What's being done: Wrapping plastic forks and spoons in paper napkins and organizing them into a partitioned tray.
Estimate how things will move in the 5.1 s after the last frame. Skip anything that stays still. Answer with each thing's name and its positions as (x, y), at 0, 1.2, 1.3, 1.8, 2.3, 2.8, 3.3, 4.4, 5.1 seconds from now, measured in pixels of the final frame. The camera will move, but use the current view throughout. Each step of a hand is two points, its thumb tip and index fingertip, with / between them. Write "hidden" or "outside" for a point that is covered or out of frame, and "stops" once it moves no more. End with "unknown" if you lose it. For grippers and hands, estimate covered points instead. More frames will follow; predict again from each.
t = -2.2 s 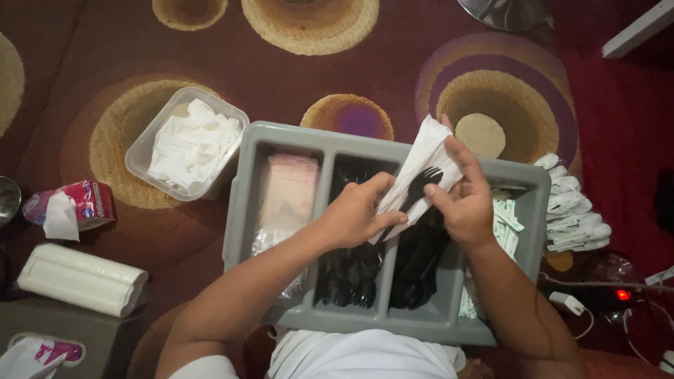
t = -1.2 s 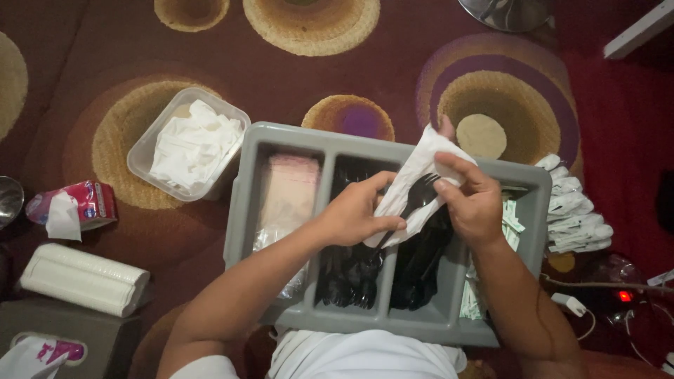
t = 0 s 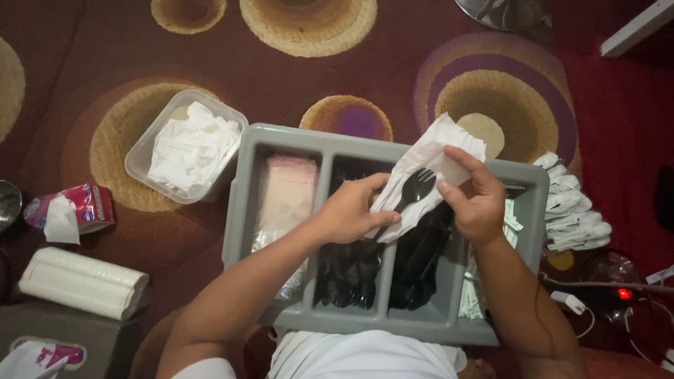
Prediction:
white paper napkin: (425, 177) (401, 168) (401, 170) (400, 170) (405, 170) (405, 171) (401, 180) (392, 193) (391, 199)
black plastic fork and spoon: (406, 200) (387, 200) (387, 201) (387, 201) (390, 195) (391, 196) (390, 202) (379, 212) (381, 219)
left hand: (396, 217)/(397, 181) (391, 195)/(382, 151) (389, 193)/(380, 148) (393, 193)/(381, 146) (391, 193)/(382, 148) (390, 195)/(381, 149) (385, 173)/(375, 147) (378, 176)/(386, 171) (380, 182)/(383, 171)
right hand: (440, 182)/(451, 148) (404, 223)/(393, 203) (408, 225)/(398, 200) (422, 234)/(412, 167) (420, 236)/(401, 173) (414, 235)/(395, 177) (405, 229)/(394, 188) (392, 220)/(378, 196) (390, 226)/(375, 208)

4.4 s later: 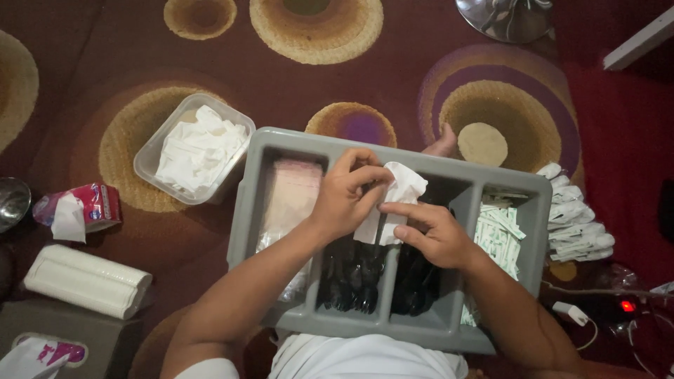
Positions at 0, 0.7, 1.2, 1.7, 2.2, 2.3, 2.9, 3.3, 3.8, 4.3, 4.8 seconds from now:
white paper napkin: (396, 198) (394, 203) (400, 211) (399, 212) (399, 212) (398, 212) (390, 215) (390, 209) (389, 205) (385, 212) (387, 214)
left hand: (383, 181)/(390, 176) (384, 187)/(387, 176) (391, 196)/(396, 185) (390, 196)/(394, 187) (392, 198)/(395, 188) (393, 196)/(395, 187) (391, 196)/(392, 188) (392, 191)/(391, 179) (395, 192)/(391, 174) (390, 187)/(393, 178) (391, 198)/(388, 170)
right hand: (395, 225)/(382, 201) (393, 230)/(379, 212) (427, 197)/(419, 182) (420, 201)/(422, 193) (411, 207)/(417, 180) (413, 204)/(417, 190) (398, 214)/(400, 196) (402, 215)/(395, 188) (386, 227)/(391, 189) (406, 230)/(401, 201) (406, 225)/(397, 191)

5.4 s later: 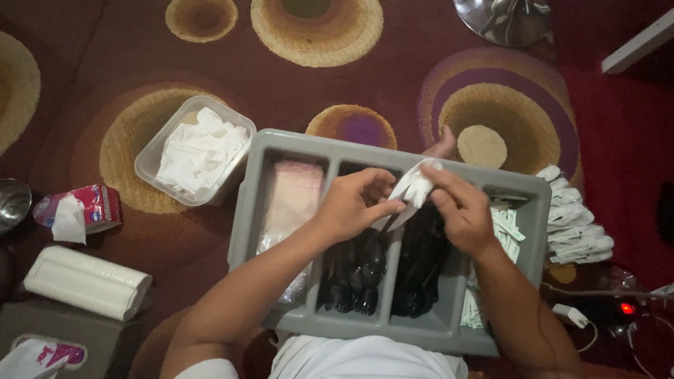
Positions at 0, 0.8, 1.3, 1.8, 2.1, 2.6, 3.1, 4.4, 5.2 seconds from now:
white paper napkin: (411, 192) (423, 181) (424, 184) (426, 177) (428, 177) (442, 171) (441, 172) (442, 174) (443, 178)
black plastic fork and spoon: (399, 210) (416, 192) (413, 200) (416, 194) (420, 192) hidden hidden hidden hidden
left hand: (398, 205)/(393, 181) (394, 204)/(397, 194) (394, 214)/(395, 206) (396, 210)/(398, 204) (401, 213)/(403, 204) (421, 221)/(420, 208) (418, 217)/(410, 217) (408, 199)/(402, 202) (398, 195)/(397, 186)
right hand: (436, 191)/(422, 169) (428, 184)/(439, 155) (423, 191)/(439, 160) (411, 205)/(442, 158) (410, 201)/(445, 153) (423, 187)/(466, 148) (421, 187)/(463, 151) (422, 186)/(465, 155) (423, 198)/(472, 160)

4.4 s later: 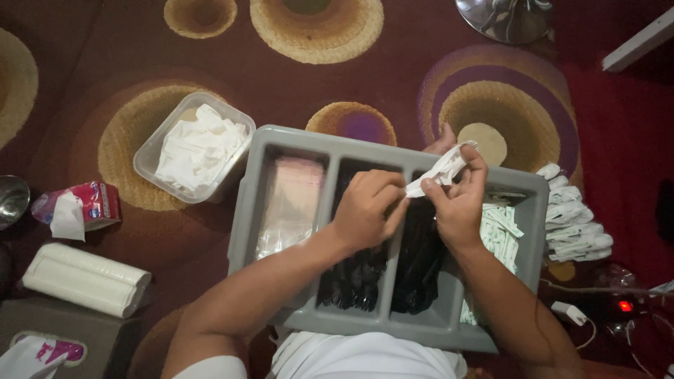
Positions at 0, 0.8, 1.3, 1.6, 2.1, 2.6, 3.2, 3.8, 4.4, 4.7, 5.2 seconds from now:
white paper napkin: (442, 171) (443, 175) (442, 174) (442, 174) (445, 170) (445, 166) (446, 166) (601, 134) (565, 137) (567, 140) (584, 148)
black plastic fork and spoon: hidden hidden hidden hidden hidden hidden hidden (583, 138) (552, 135) (554, 140) (566, 148)
left hand: (408, 196)/(402, 199) (398, 192)/(397, 183) (397, 190)/(402, 183) (397, 197)/(405, 193) (404, 202)/(406, 199) (402, 199)/(405, 200) (401, 197)/(393, 197) (358, 159)/(349, 163) (499, 210)/(496, 212) (507, 218)/(501, 226) (463, 177)/(470, 176)
right hand: (422, 183)/(465, 152) (423, 195)/(472, 156) (419, 196)/(470, 156) (420, 195)/(471, 156) (423, 190)/(474, 150) (421, 189)/(477, 147) (425, 186)/(481, 146) (567, 139)/(638, 126) (552, 136)/(586, 137) (553, 141)/(592, 139) (554, 147)/(616, 148)

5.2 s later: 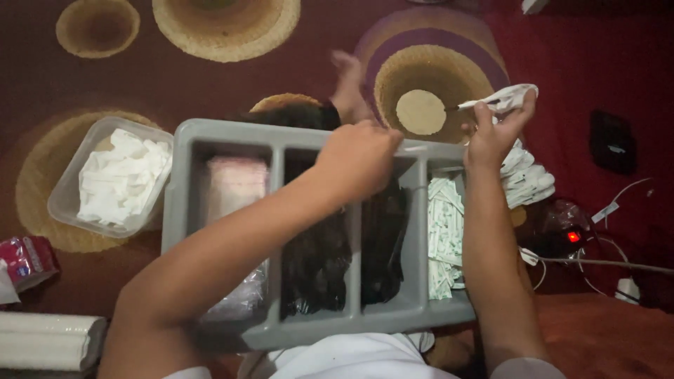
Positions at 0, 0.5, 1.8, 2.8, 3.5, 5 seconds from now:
white paper napkin: (503, 99) (393, 130) (348, 157) (348, 158) (347, 157) (355, 158)
paper-wrapped toothpick: hidden (350, 160) (343, 181) (343, 182) (343, 183) (352, 176)
left hand: (380, 155)/(387, 153) (349, 167)/(350, 156) (336, 188)/(336, 184) (336, 193)/(335, 189) (338, 192)/(336, 187) (232, 172)/(227, 170)
right hand: (476, 103)/(532, 93) (377, 157)/(413, 107) (355, 170)/(357, 133) (354, 170)/(356, 133) (351, 172)/(356, 132) (361, 166)/(370, 125)

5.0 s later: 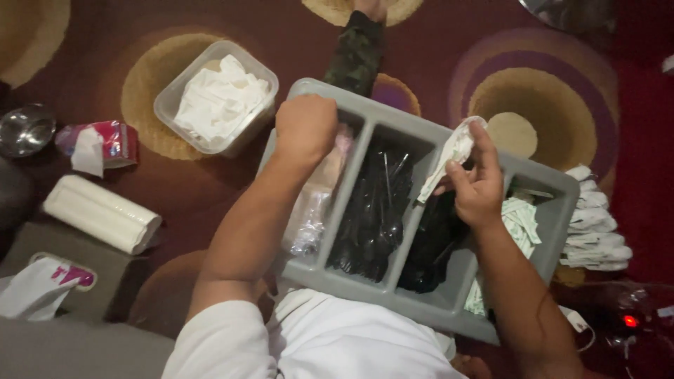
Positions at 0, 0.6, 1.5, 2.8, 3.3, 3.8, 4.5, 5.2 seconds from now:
clear plastic sleeve: hidden hidden hidden (320, 194) (322, 191) (357, 169) (396, 148) (391, 152)
left hand: (328, 127)/(323, 124) (330, 123)/(327, 131) (330, 131)/(326, 139) (335, 129)/(334, 136) (326, 125)/(326, 131) (375, 119)/(402, 73) (378, 102)/(376, 102) (372, 115)/(373, 110)

